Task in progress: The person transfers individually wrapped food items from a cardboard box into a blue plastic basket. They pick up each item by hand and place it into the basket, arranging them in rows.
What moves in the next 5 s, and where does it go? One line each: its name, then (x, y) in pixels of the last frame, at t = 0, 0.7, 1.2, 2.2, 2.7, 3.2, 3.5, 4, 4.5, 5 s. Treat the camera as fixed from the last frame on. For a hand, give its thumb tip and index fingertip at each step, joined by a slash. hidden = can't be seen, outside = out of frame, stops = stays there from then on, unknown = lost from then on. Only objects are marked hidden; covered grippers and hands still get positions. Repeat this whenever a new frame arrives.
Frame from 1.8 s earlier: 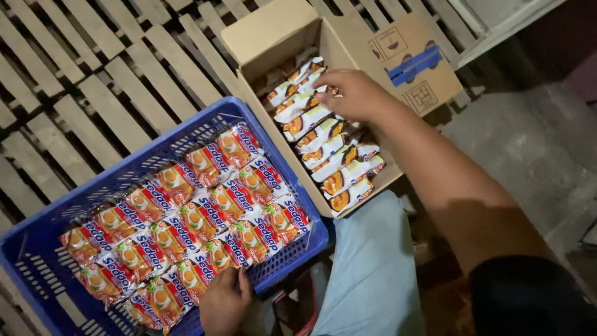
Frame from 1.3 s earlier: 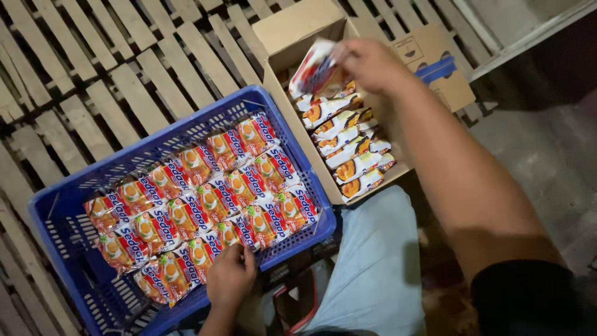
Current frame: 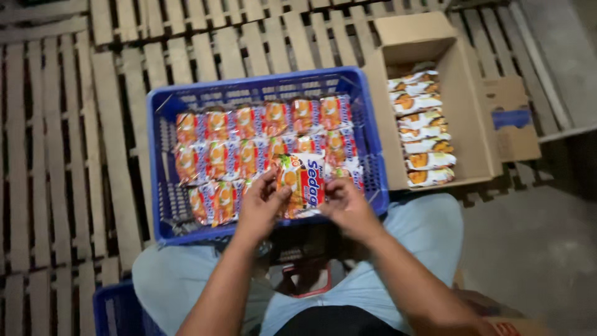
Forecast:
Sedaap noodle packet: (301, 185) (202, 197) (203, 198) (194, 204) stops
Sedaap noodle packet: hidden hidden hidden hidden (408, 91) (432, 79) (429, 124) (358, 172) (300, 174) (302, 124)
left hand: (288, 191)/(278, 172) (195, 202)/(189, 191) (212, 190)/(195, 177) (297, 194)/(287, 196) (294, 200)/(286, 206) (292, 198)/(288, 200) (293, 202)/(289, 202) (312, 207)/(313, 194) (286, 178)/(274, 161) (297, 128)/(284, 117)
right hand: (319, 209)/(334, 188) (399, 164)/(409, 149) (400, 165)/(408, 148) (396, 160)/(406, 151) (416, 107)/(410, 90) (452, 85)/(449, 71) (461, 122)/(471, 90) (372, 197)/(384, 173) (375, 173)/(392, 153) (393, 169)/(402, 136)

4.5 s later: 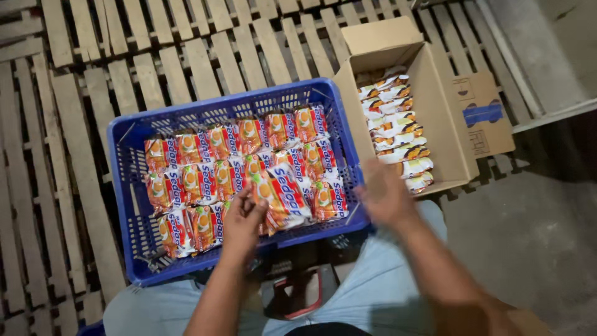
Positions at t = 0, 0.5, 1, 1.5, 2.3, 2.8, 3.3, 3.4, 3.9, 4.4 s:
Sedaap noodle packet: (280, 197) (278, 143) (312, 121) stops
Sedaap noodle packet: hidden hidden hidden hidden hidden (385, 128) (378, 130) (379, 130) (415, 147) (346, 199)
left hand: (265, 203)/(251, 184) (273, 147)/(259, 136) (306, 121)/(297, 113) (300, 191)/(298, 188) (272, 223)/(264, 231) (272, 222)/(267, 230) (269, 222)/(265, 226) (268, 223)/(263, 228) (267, 224)/(261, 223) (270, 230)/(269, 226)
right hand: (355, 189)/(370, 166) (374, 180)/(380, 147) (373, 179)/(378, 146) (372, 177)/(378, 147) (412, 140)/(410, 123) (386, 133)/(379, 125) (384, 141)/(370, 121) (389, 142)/(373, 126) (430, 160)/(444, 147) (361, 214)/(366, 192)

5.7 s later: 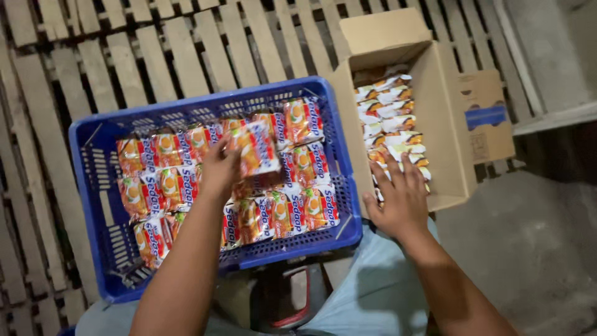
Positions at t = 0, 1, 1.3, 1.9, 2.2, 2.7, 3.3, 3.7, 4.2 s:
Sedaap noodle packet: (253, 149) (270, 127) stops
Sedaap noodle packet: hidden hidden hidden hidden hidden hidden (387, 166) (399, 173) (426, 209)
left hand: (239, 148)/(230, 136) (254, 126)/(249, 115) (236, 180)/(244, 169) (249, 235)/(247, 236) (250, 234)/(247, 237) (255, 232)/(252, 236) (253, 231)/(250, 235) (248, 234)/(245, 232) (247, 239)/(245, 239)
right hand: (364, 196)/(371, 164) (366, 197)/(369, 165) (368, 198)/(373, 163) (373, 198)/(376, 168) (372, 197)/(381, 171) (430, 163)/(425, 147) (409, 166)/(381, 153) (429, 180)/(407, 171) (452, 233)/(440, 215)

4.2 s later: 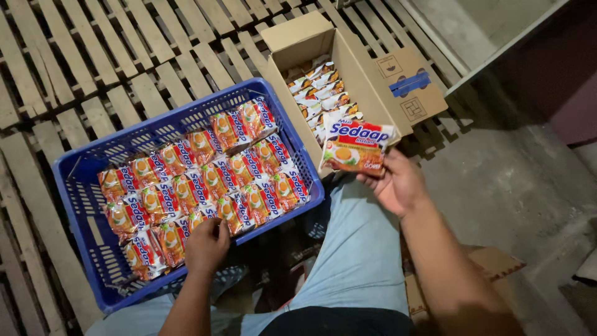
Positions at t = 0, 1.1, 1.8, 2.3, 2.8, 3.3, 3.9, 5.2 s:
Sedaap noodle packet: (356, 147) (190, 226) (189, 153) (207, 146) (200, 145) stops
left hand: (224, 222)/(224, 226) (177, 240)/(163, 247) (180, 156)/(167, 155) (201, 143)/(191, 140) (206, 169)/(197, 166) (239, 218)/(240, 222) (242, 226)/(235, 233) (248, 220)/(244, 225)
right hand: (378, 156)/(367, 147) (314, 152)/(322, 127) (317, 162)/(312, 139) (316, 162)/(311, 139) (316, 160)/(311, 138) (320, 168)/(314, 140) (376, 114)/(369, 98) (389, 128)/(381, 125)

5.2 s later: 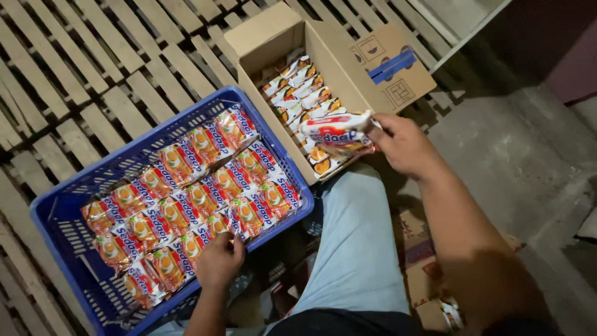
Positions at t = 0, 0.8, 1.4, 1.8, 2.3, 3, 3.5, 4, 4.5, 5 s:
Sedaap noodle packet: (338, 131) (221, 252) (145, 258) (132, 205) (155, 176) (148, 179) stops
Sedaap noodle packet: hidden (306, 128) (306, 128) (306, 128) (306, 128) (306, 128) (306, 128) (305, 128) (306, 125) (281, 184)
left hand: (238, 235)/(236, 239) (213, 261)/(209, 244) (140, 268)/(129, 263) (126, 210)/(117, 208) (144, 178)/(137, 178) (211, 233)/(211, 241) (226, 242)/(226, 243) (222, 248)/(223, 248) (226, 245)/(225, 247) (281, 243)/(268, 228)
right hand: (369, 128)/(361, 124) (266, 270)/(254, 243) (298, 171)/(297, 138) (301, 168)/(300, 138) (307, 166)/(308, 138) (301, 168)/(301, 140) (290, 163)/(299, 143) (312, 119)/(323, 126) (317, 126)/(315, 113) (291, 205)/(297, 168)

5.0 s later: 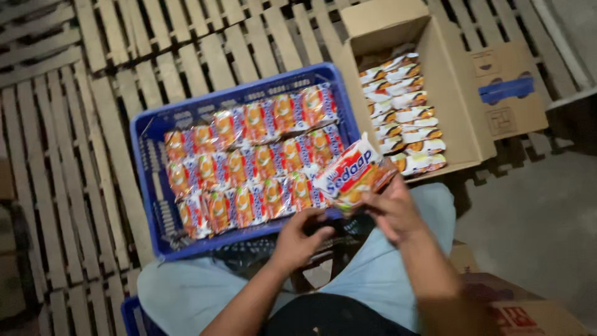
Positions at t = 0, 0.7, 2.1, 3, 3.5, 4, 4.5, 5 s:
Sedaap noodle packet: (354, 175) (264, 213) (206, 132) (197, 135) stops
Sedaap noodle packet: hidden hidden hidden hidden hidden (396, 139) (390, 148) (413, 156)
left hand: (333, 231)/(325, 212) (250, 216)/(255, 210) (191, 128)/(192, 127) (281, 203)/(273, 218) (278, 206)/(272, 205) stops
right hand: (360, 199)/(376, 165) (335, 196)/(338, 188) (372, 166)/(394, 151) (361, 168)/(383, 148) (445, 155)/(462, 141) (417, 131)/(414, 113) (401, 142)/(391, 118) (424, 166)/(434, 151)

